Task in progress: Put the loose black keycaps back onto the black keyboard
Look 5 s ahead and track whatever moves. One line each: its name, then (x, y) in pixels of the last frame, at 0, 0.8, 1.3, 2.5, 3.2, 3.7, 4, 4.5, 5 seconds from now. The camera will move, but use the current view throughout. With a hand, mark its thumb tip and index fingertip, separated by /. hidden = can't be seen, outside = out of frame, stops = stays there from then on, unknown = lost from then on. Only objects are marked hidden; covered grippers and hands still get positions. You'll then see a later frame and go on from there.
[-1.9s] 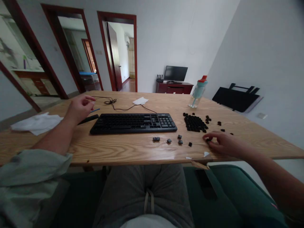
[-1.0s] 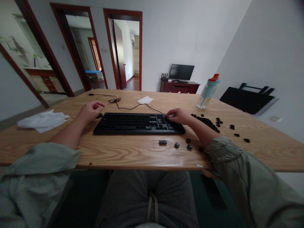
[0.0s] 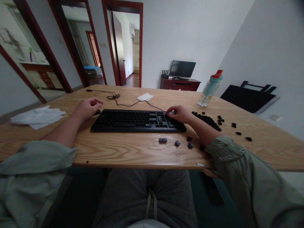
wide black keycap: hidden hidden hidden (220, 132) (200, 124) (203, 123) (198, 123) (189, 116) (162, 141)
right hand: (168, 115)/(166, 114) (171, 118)/(165, 117) (173, 115)/(166, 114) (219, 136)/(217, 134) (203, 124)/(198, 123) (206, 122)/(200, 123) (200, 120)/(195, 123) (190, 115)/(190, 116) (164, 143)/(168, 146)

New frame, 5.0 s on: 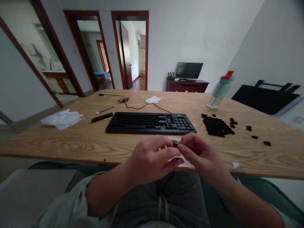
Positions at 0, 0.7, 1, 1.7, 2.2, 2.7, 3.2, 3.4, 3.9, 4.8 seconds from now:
wide black keycap: (175, 143) (110, 137) (103, 129) (109, 129) (109, 128) (109, 129) (111, 128) (112, 128) (111, 128) (109, 129)
left hand: (176, 158)/(178, 155) (110, 142)/(111, 137) (104, 131)/(105, 127) (109, 129)/(110, 128) (108, 128)/(110, 128) (108, 130)/(110, 131) (110, 129)/(114, 126) (109, 129)/(114, 127) (108, 129)/(113, 127) (109, 128)/(110, 128)
right hand: (178, 145)/(181, 148) (160, 202)/(156, 202) (178, 183)/(175, 182) (184, 190)/(181, 187) stops

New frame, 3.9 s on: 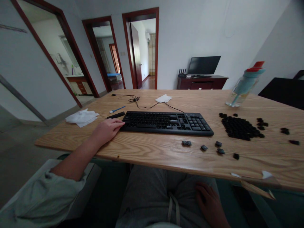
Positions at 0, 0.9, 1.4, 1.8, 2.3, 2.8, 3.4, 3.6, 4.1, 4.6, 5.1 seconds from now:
right hand: (197, 193)/(194, 189) (197, 192)/(194, 188) (197, 192)/(194, 189) (197, 193)/(194, 189) (197, 193)/(194, 189) (197, 192)/(194, 188) (197, 191)/(193, 187) (197, 190)/(193, 187) (196, 190)/(191, 183) (285, 206)/(264, 190) (302, 136)/(297, 134)

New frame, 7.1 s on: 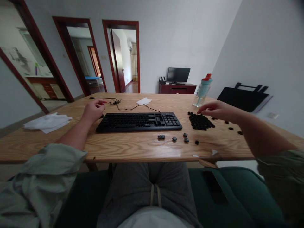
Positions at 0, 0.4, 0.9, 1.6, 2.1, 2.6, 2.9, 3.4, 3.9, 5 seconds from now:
small black keycap: (199, 118) (219, 132) stops
small black keycap: hidden hidden hidden (187, 116) (167, 112) (168, 115) stops

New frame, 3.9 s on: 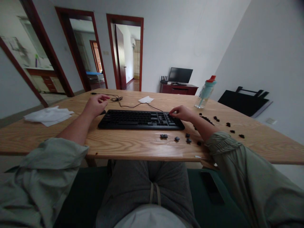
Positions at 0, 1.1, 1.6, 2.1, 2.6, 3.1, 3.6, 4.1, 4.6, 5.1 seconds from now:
small black keycap: (218, 120) (218, 120) (218, 120) (218, 120) (218, 120) (218, 120) (217, 120) (194, 108) (176, 106) (172, 113)
right hand: (170, 115)/(169, 115) (171, 116)/(169, 115) (172, 116)/(169, 115) (173, 118)/(167, 116) (175, 116)/(170, 116) (187, 109)/(183, 106) (217, 122)/(218, 122) (193, 107)/(191, 108) (173, 106)/(170, 105) (172, 114)/(171, 114)

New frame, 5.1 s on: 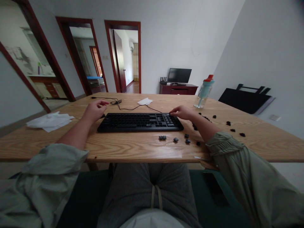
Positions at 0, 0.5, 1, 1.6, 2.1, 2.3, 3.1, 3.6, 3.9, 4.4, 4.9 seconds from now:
left hand: (107, 106)/(109, 105) (107, 106)/(109, 105) (107, 107)/(109, 105) (108, 107)/(109, 105) (107, 107)/(110, 105) (107, 107)/(110, 105) (110, 113)/(111, 112) (111, 114)/(112, 113) (111, 115)/(112, 114) (114, 116)/(115, 112) (130, 204)/(124, 182)
right hand: (171, 115)/(170, 115) (171, 117)/(172, 115) (170, 117)/(172, 116) (171, 117)/(172, 115) (171, 117)/(173, 115) (171, 117)/(173, 116) (176, 115)/(173, 115) (169, 121)/(165, 118) (174, 120)/(169, 115) (177, 198)/(180, 182) (177, 196)/(179, 182)

